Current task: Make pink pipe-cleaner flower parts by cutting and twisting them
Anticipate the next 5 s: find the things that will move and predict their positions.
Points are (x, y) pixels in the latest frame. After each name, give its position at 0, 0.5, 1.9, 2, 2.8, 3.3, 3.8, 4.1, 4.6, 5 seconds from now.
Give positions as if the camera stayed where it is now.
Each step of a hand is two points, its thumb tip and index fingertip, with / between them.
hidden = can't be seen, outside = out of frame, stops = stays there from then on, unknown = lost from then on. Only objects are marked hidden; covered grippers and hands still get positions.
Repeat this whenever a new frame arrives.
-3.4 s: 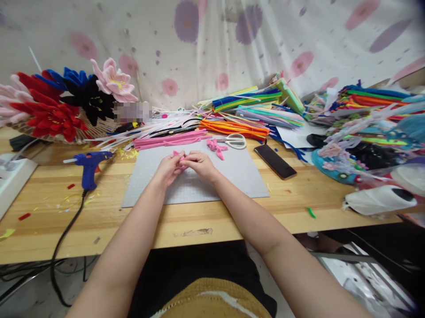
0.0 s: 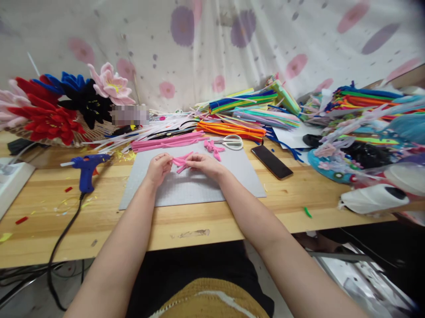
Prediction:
twisted pink pipe-cleaner petal: (182, 163) (182, 162) (218, 153) (214, 149) (206, 146) (210, 147) (213, 149) (214, 149) (208, 152) (207, 150)
bent pink pipe-cleaner petal: (212, 148) (212, 148) (212, 148) (212, 148) (195, 148) (198, 147) (201, 146) (201, 145) (205, 148) (205, 148)
left hand: (175, 157)/(168, 163) (181, 156)/(180, 158) (169, 162)/(169, 156) (168, 162)/(169, 155) (201, 149)/(197, 143) (202, 150)/(198, 148) (204, 150)/(200, 150) (203, 149)/(199, 148) (206, 151)/(203, 149) (210, 161)/(193, 140)
right hand: (185, 162)/(185, 164) (183, 169)/(184, 168) (220, 149)/(214, 148) (213, 152)/(210, 148) (205, 152)/(205, 152) (212, 154)/(213, 154) (215, 154)/(214, 155) (215, 149)/(217, 151) (208, 153)/(210, 154) (208, 153)/(210, 152)

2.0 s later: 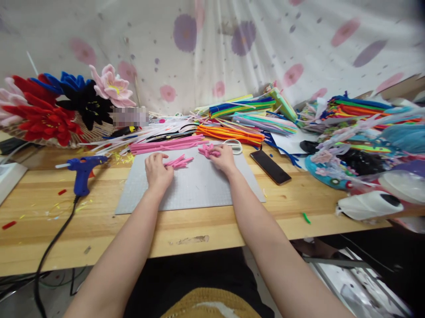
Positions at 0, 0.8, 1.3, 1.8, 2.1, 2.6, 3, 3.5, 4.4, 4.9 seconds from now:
bent pink pipe-cleaner petal: (205, 151) (195, 153) (196, 154) (197, 155) (197, 154) (201, 156) (201, 157) (193, 150) (193, 147) (198, 148)
left hand: (167, 165)/(169, 158) (201, 153)/(197, 146) (202, 153)/(198, 152) (204, 153)/(200, 153) (203, 153)/(198, 151) (206, 155)/(203, 153) (210, 165)/(193, 144) (200, 155)/(175, 135) (200, 152)/(180, 135) (205, 154)/(188, 135)
right hand: (212, 155)/(210, 152) (205, 156)/(205, 156) (212, 158)/(213, 157) (215, 158)/(213, 159) (215, 153)/(216, 155) (208, 157)/(210, 158) (208, 157)/(210, 156) (218, 152)/(218, 147) (215, 158)/(211, 156) (216, 158)/(211, 155)

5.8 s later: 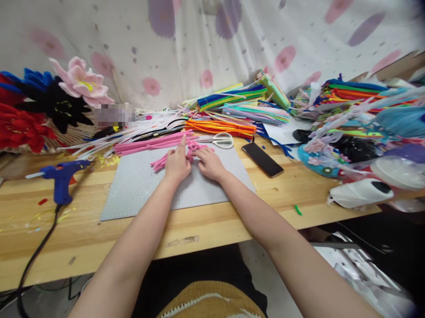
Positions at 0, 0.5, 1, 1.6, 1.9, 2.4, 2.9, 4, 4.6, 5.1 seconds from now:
small bunch of short pink pipe cleaners: hidden hidden (165, 161) (169, 161) (165, 160) (162, 156) (155, 157) (172, 159) (167, 160) (159, 157)
left hand: (185, 162)/(188, 135) (163, 154)/(163, 149) (158, 155)/(159, 157) (166, 161)/(166, 163) (163, 156)/(162, 156) (163, 150)/(162, 154) (150, 152)/(148, 152) (175, 158)/(170, 161) (169, 154)/(165, 157) (158, 148)/(156, 152)
right hand: (200, 162)/(190, 156) (198, 156)/(192, 153) (171, 152)/(169, 148) (169, 159)/(172, 154) (168, 160)/(170, 158) (167, 154)/(169, 154) (175, 157)/(172, 156) (178, 150)/(178, 149) (172, 160)/(171, 159) (160, 163)/(161, 169)

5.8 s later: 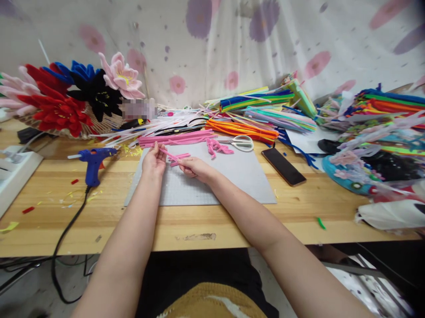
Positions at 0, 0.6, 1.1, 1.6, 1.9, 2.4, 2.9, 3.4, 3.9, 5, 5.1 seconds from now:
small bunch of short pink pipe cleaners: (171, 156) (171, 159) (144, 154) (186, 164) (186, 165) (186, 165) (186, 165) (190, 167) (191, 167) stops
single pink pipe cleaner: hidden hidden hidden hidden (187, 136) (185, 115) (189, 143) stops
left hand: (158, 144)/(157, 143) (160, 145)/(165, 145) (127, 140)/(136, 141) (179, 146)/(182, 151) (177, 149)/(179, 149) (168, 148)/(162, 134) (179, 149)/(182, 147) (191, 161)/(194, 154) (195, 169)/(196, 156) (200, 170)/(199, 158) (200, 169)/(199, 159)
right hand: (177, 160)/(183, 169) (175, 163)/(180, 173) (175, 166)/(181, 176) (202, 138)/(198, 138) (198, 137)/(197, 138) (202, 123)/(199, 123) (202, 145)/(204, 147) (190, 166)/(192, 166) (196, 156)/(195, 155) (195, 155)/(197, 159) (194, 155)/(197, 158)

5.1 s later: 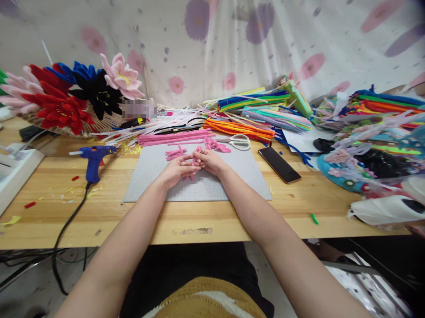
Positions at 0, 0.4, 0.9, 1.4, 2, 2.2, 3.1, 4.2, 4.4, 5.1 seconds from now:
left hand: (198, 166)/(197, 157) (196, 165)/(195, 157) (195, 165)/(193, 154) (196, 165)/(196, 156) (201, 167)/(196, 156) (201, 168)/(196, 156) (193, 161)/(189, 157) (183, 158)/(180, 160) (184, 157)/(184, 159) (187, 157)/(186, 163)
right hand: (192, 152)/(195, 156) (191, 152)/(196, 157) (191, 153)/(196, 157) (198, 144)/(195, 149) (197, 147)/(199, 147) (199, 145)/(202, 148) (191, 152)/(194, 152) (192, 152)/(193, 147) (189, 151)/(192, 148) (191, 151)/(196, 147)

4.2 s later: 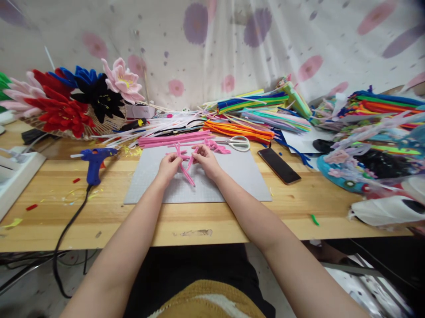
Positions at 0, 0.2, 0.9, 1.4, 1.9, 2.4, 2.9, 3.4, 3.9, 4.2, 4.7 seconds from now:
small bunch of short pink pipe cleaners: (185, 166) (187, 163) (188, 166) (187, 164) (185, 160) (181, 160) (186, 161) (185, 160) (188, 158) (187, 158) (190, 157)
left hand: (183, 159)/(180, 162) (184, 159)/(184, 161) (187, 159)/(186, 165) (186, 154)/(183, 161) (189, 153)/(185, 157) (183, 150)/(179, 155) (189, 156)/(188, 156) (189, 158)/(189, 154) (190, 159)/(191, 153) (191, 159)/(190, 153) (195, 155)/(194, 157)
right hand: (191, 154)/(193, 148) (188, 153)/(192, 150) (191, 153)/(196, 149) (185, 160)/(189, 153) (190, 158)/(187, 156) (185, 165)/(181, 165) (186, 164)/(187, 166) (185, 160)/(190, 163) (186, 158)/(191, 162) (186, 165)/(191, 162) (188, 147)/(192, 151)

